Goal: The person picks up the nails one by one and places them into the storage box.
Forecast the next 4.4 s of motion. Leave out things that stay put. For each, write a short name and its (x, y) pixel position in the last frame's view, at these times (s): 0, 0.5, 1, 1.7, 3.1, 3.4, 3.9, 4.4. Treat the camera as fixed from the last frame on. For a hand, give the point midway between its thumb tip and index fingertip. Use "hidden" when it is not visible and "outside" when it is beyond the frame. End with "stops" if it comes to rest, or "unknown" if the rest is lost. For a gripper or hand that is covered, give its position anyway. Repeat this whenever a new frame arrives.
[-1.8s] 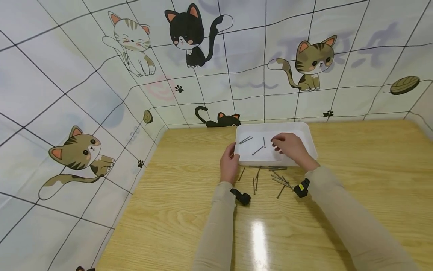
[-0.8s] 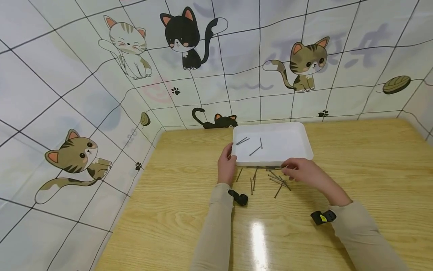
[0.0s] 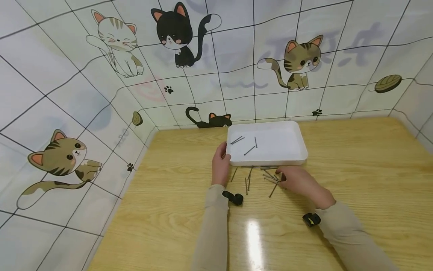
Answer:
thin metal nail: (279, 181) hidden hidden hidden (263, 145) stops
right hand: (281, 179) (281, 179) (288, 186) (288, 181) (264, 142) (265, 143) (267, 142) (266, 146)

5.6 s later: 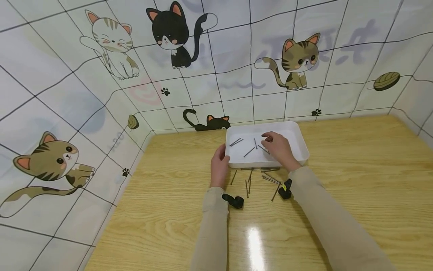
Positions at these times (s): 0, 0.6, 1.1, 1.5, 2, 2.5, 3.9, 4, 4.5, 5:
thin metal nail: (272, 177) (272, 177) (272, 177) (272, 177) (269, 175) (267, 176) (266, 168) (263, 165) (271, 146) (273, 141)
right hand: (265, 139) (267, 143) (266, 156) (269, 168) (273, 176) (274, 178) (268, 170) (267, 165) (272, 144) (276, 136)

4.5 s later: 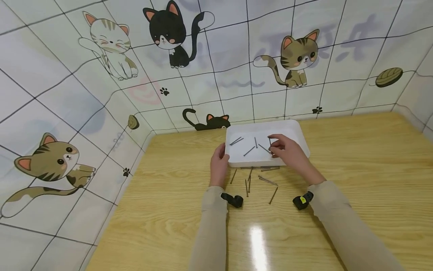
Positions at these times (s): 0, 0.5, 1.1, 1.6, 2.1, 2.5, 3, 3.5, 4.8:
thin metal nail: (271, 145) (273, 139) (273, 144) (272, 146) (273, 146) (278, 148) hidden hidden (294, 152)
right hand: (272, 143) (276, 135) (277, 140) (275, 142) (275, 141) (277, 140) (275, 141) (273, 150) (275, 183)

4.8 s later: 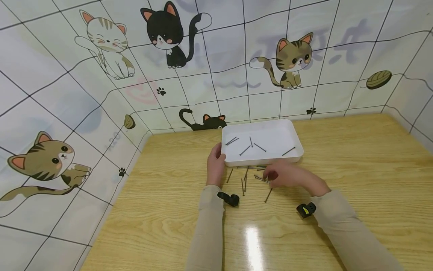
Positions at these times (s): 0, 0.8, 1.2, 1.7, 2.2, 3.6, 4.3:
thin metal nail: (261, 178) (260, 178) (261, 175) (262, 173) (262, 177) (267, 175) (262, 169)
right hand: (270, 182) (271, 189) (271, 183) (270, 173) (268, 174) (268, 177) (263, 169)

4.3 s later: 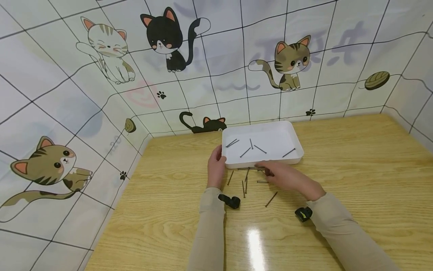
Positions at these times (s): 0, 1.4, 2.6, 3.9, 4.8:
thin metal nail: (262, 170) (265, 137) (269, 146) stops
right hand: (263, 170) (267, 135) (271, 143) (270, 143) (269, 156)

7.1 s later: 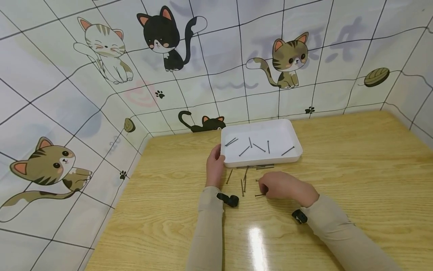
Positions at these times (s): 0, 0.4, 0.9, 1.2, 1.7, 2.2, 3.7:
thin metal nail: (261, 195) (258, 188) (256, 181) (256, 180) (254, 172) (263, 147) (275, 140)
right hand: (270, 194) (265, 191) (259, 183) (258, 181) (257, 174) (264, 147) (277, 138)

